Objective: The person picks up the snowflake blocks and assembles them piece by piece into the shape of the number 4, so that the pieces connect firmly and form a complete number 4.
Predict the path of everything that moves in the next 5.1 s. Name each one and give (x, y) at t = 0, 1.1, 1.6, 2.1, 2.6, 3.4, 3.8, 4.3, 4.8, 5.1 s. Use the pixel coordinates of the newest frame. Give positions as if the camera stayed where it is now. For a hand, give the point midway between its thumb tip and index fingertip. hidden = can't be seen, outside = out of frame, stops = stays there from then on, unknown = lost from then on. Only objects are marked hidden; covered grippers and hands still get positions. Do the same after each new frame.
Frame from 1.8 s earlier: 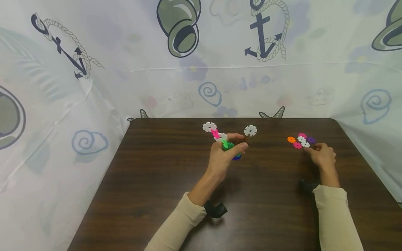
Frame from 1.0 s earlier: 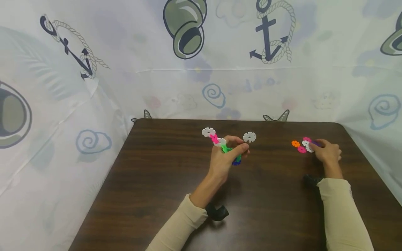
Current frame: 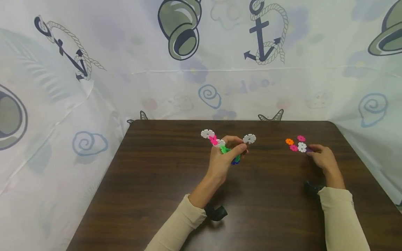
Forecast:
purple snowflake block: (310, 150) (282, 138) (276, 130) (271, 131) (264, 134) (259, 136) (259, 137) (258, 138) stops
right hand: (304, 148) (277, 134) (271, 127) (267, 129) (260, 133) (255, 135) (254, 135) (253, 135) (269, 129) (283, 138)

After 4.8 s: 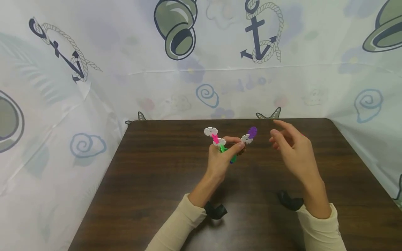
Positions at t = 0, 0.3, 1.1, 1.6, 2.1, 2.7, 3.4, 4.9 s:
white snowflake block: (300, 143) (300, 143) (300, 143) (300, 143) (300, 143) (298, 143) (295, 145) (269, 129)
right hand: (266, 127) (281, 135) (296, 155) (298, 149) (296, 144) (293, 143) (290, 144) (267, 129)

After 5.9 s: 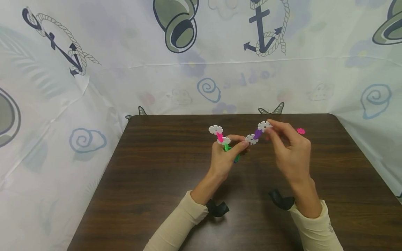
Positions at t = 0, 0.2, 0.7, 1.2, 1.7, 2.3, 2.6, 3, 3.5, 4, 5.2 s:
multicolored snowflake block assembly: (227, 148) (228, 148) (227, 147) (226, 146) (227, 145) (226, 145) (226, 145) (227, 146) (226, 145) (225, 144) (220, 143)
purple snowflake block: (258, 134) (258, 134) (257, 133) (256, 131) (257, 131) (257, 131) (257, 131) (258, 132) (257, 132) (256, 130) (247, 124)
white snowflake block: (264, 127) (264, 126) (262, 125) (262, 124) (264, 123) (264, 123) (263, 124) (264, 125) (264, 125) (262, 122) (253, 116)
white snowflake block: (302, 142) (302, 142) (302, 142) (302, 142) (302, 142) (302, 142) (302, 142) (301, 142) (303, 143) (288, 136) (258, 133)
left hand: (242, 141) (241, 141) (241, 139) (240, 139) (241, 139) (241, 138) (241, 139) (241, 139) (241, 139) (239, 138) (233, 133)
right hand: (262, 126) (260, 126) (259, 124) (278, 130) (294, 151) (299, 146) (299, 142) (297, 142) (298, 143) (282, 135) (253, 132)

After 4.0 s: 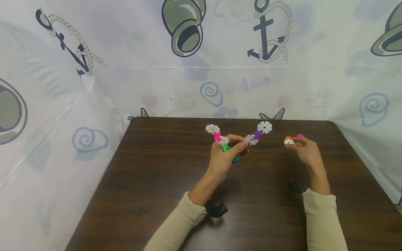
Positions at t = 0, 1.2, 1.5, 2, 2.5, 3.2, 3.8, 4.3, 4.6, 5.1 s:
purple snowflake block: (258, 135) (250, 128) stops
white snowflake block: (264, 127) (255, 120) (256, 121) (258, 123) (256, 124) (254, 122) stops
white snowflake block: (289, 142) (260, 137) (259, 138) (256, 140) stops
right hand: (283, 141) (256, 136) (254, 137) (251, 139) (249, 139) (261, 133) (318, 135) (300, 150) (295, 147) (288, 145)

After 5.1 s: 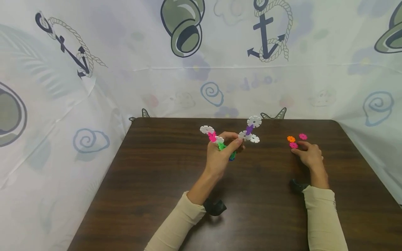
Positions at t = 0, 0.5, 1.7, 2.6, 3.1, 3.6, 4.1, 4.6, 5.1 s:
multicolored snowflake block assembly: (223, 147) (223, 147) (223, 147) (221, 146) (220, 146) (221, 146) (219, 144) (217, 143) (216, 142)
purple snowflake block: (249, 130) (249, 129) (250, 129) (246, 127) (246, 127) (246, 126) (243, 124) (237, 122) (237, 121)
white snowflake block: (254, 121) (254, 122) (255, 121) (251, 119) (251, 118) (250, 117) (246, 115) (239, 113) (239, 112)
white snowflake block: (254, 139) (254, 138) (254, 138) (251, 136) (251, 135) (251, 135) (249, 134) (244, 132) (244, 131)
pink snowflake block: (293, 145) (293, 145) (289, 146) (278, 133) (271, 133) (266, 136) (261, 134) (256, 133) (255, 132)
left hand: (236, 139) (235, 139) (236, 139) (234, 137) (233, 136) (233, 136) (231, 135) (229, 134) (228, 134)
right hand: (290, 145) (287, 144) (282, 143) (270, 131) (264, 132) (259, 135) (254, 134) (248, 134) (247, 133)

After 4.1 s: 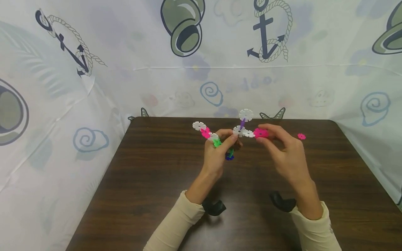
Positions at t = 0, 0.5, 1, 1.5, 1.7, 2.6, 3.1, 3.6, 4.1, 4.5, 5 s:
multicolored snowflake block assembly: (219, 144) (216, 143) (216, 141) (217, 139) (218, 134) (226, 122) (228, 116) (220, 122) (212, 123) (208, 125) (207, 125)
purple snowflake block: (242, 123) (237, 121) (237, 120) (248, 127) (250, 126) (265, 125) (267, 123) (255, 129) (248, 128) (242, 129) (241, 128)
white snowflake block: (246, 115) (239, 113) (239, 112) (255, 121) (258, 120) (276, 123) (278, 122) (265, 128) (259, 128) (252, 128) (251, 127)
white snowflake block: (249, 133) (244, 132) (244, 131) (247, 139) (248, 137) (256, 134) (256, 132) (245, 136) (239, 135) (233, 136) (233, 135)
pink snowflake block: (261, 133) (256, 133) (255, 131) (254, 143) (254, 142) (255, 141) (255, 138) (244, 141) (238, 142) (233, 142) (232, 141)
left hand: (231, 135) (229, 133) (228, 133) (231, 135) (233, 131) (222, 106) (235, 129) (235, 130) (228, 130) (223, 130) (222, 130)
right hand: (253, 134) (248, 134) (247, 133) (248, 144) (248, 144) (249, 144) (248, 142) (238, 146) (269, 136) (306, 136) (300, 148)

